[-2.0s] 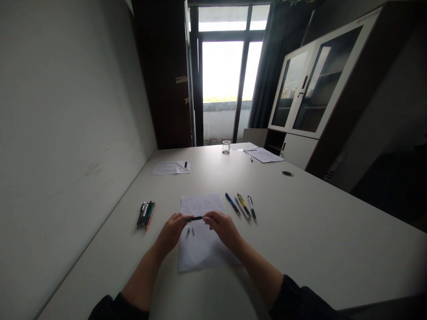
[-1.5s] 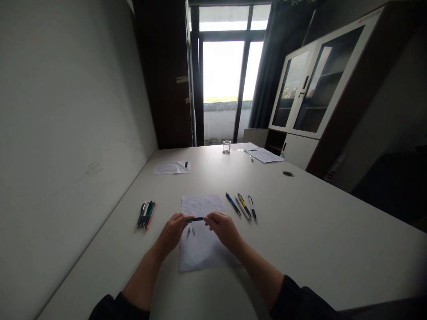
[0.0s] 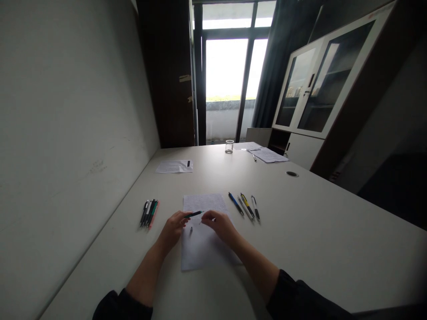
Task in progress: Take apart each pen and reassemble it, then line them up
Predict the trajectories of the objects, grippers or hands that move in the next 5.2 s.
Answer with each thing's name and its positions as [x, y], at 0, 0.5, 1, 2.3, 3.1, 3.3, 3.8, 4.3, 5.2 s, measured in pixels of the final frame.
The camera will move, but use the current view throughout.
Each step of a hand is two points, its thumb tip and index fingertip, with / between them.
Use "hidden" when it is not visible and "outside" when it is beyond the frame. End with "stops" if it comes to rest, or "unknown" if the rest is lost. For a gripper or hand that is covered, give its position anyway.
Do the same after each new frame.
small pen spring: [201, 222] [207, 211] [205, 211] hidden hidden hidden hidden hidden hidden
silver pen tip cone: [191, 231] [191, 231] [191, 231] [191, 231] [199, 228] [208, 213] [206, 213] stops
right hand: [204, 220]/[203, 219] [211, 209]/[210, 209] [209, 211]/[208, 211] [198, 234]/[190, 226] [200, 228]/[199, 229] [209, 214]/[208, 214] stops

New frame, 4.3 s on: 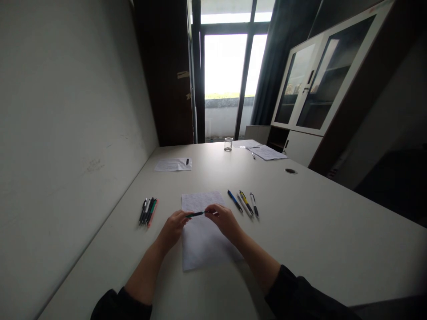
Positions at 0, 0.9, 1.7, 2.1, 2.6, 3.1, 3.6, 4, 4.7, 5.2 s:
right hand: [207, 214]/[206, 213] [207, 215]/[206, 214] [205, 214]/[207, 219] [205, 217]/[205, 216] [205, 216]/[204, 212] [206, 214]/[206, 218] [206, 215]/[207, 220] [206, 217]/[206, 220] stops

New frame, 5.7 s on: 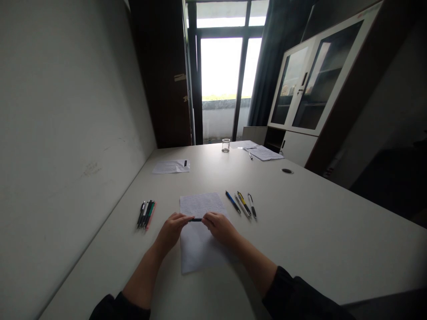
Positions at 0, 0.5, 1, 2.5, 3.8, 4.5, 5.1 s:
green pen with black grip: [195, 220] [195, 219] [194, 211] [229, 201] [230, 202] [232, 199] [227, 202]
silver pen tip cone: hidden hidden [209, 210] [221, 216] [223, 216] [223, 212] [212, 206]
left hand: [188, 222]/[195, 217] [188, 221]/[194, 217] [183, 215]/[183, 211] [179, 212]/[181, 208] [181, 214]/[184, 212] [181, 215]/[184, 213] [189, 229]/[189, 214]
right hand: [204, 220]/[205, 226] [205, 218]/[206, 226] [209, 211]/[207, 213] [228, 201]/[237, 185] [229, 201]/[237, 187] [230, 199]/[240, 186] [220, 200]/[214, 204]

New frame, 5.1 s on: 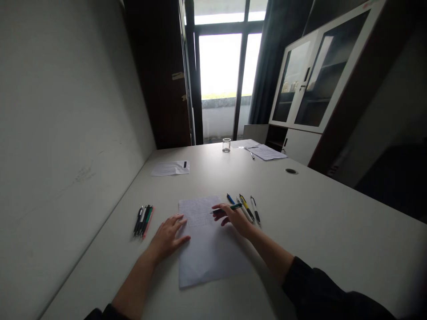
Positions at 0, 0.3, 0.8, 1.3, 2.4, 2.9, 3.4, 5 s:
green pen with black grip: [229, 208] [225, 210] [223, 209] [224, 209] [233, 201] [252, 198] [264, 197] [259, 209]
silver pen tip cone: [213, 212] [213, 218] [214, 220] [215, 220] [226, 218] hidden hidden hidden
left hand: [188, 237]/[188, 221] [188, 237]/[188, 221] [188, 237]/[188, 221] [188, 237]/[188, 221] [188, 237]/[188, 222] [188, 238]/[188, 222] [188, 238]/[189, 223] [153, 223]/[150, 225]
right hand: [220, 206]/[215, 210] [213, 213]/[217, 217] [214, 213]/[218, 219] [214, 213]/[219, 219] [223, 202]/[228, 211] [246, 200]/[254, 187] [257, 200]/[264, 187] [260, 202]/[260, 193]

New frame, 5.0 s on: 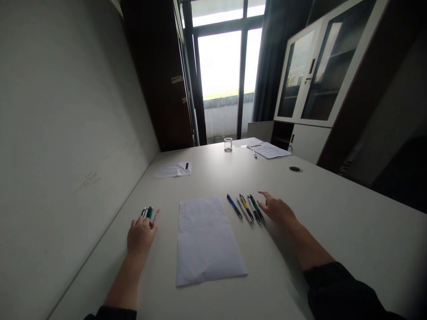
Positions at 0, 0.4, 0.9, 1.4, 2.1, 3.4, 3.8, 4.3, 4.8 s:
pink pen: [155, 219] [179, 215] [206, 227] [208, 229] [205, 229] [188, 219] stops
left hand: [154, 223]/[151, 226] [177, 221]/[177, 224] [206, 229]/[205, 234] [208, 231]/[208, 236] [207, 232]/[207, 232] [188, 219]/[170, 207] [189, 220]/[186, 218] stops
right hand: [259, 202]/[260, 193] [229, 206]/[224, 201] [208, 214]/[208, 204] [209, 214]/[207, 205] [207, 215]/[207, 200] [204, 226]/[203, 234] [208, 226]/[205, 232] [204, 223]/[205, 227] [207, 222]/[207, 231]

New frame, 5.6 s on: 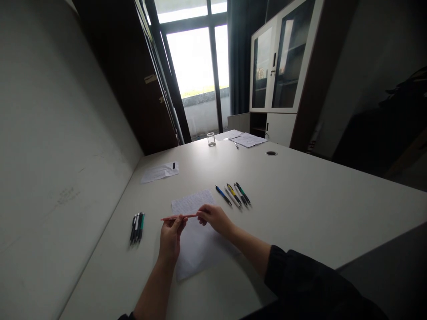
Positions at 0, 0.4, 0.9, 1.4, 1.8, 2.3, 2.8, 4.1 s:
pink pen: [181, 217] [180, 217] [178, 218] [177, 219] [175, 218] [166, 219] [160, 220] [162, 220]
pink pen tip cone: hidden hidden hidden [192, 217] [189, 216] [188, 216] [184, 234] [183, 237]
left hand: [182, 217]/[180, 217] [182, 217]/[179, 217] [179, 216]/[177, 218] [178, 216]/[176, 218] [175, 215]/[174, 218] [165, 215]/[166, 218] [160, 216]/[159, 220] [161, 215]/[159, 218]
right hand: [198, 213]/[198, 216] [196, 215]/[197, 215] [196, 215]/[197, 215] [193, 216]/[195, 221] [192, 216]/[191, 219] [191, 216]/[191, 216] [189, 230]/[185, 234] [188, 218]/[189, 223]

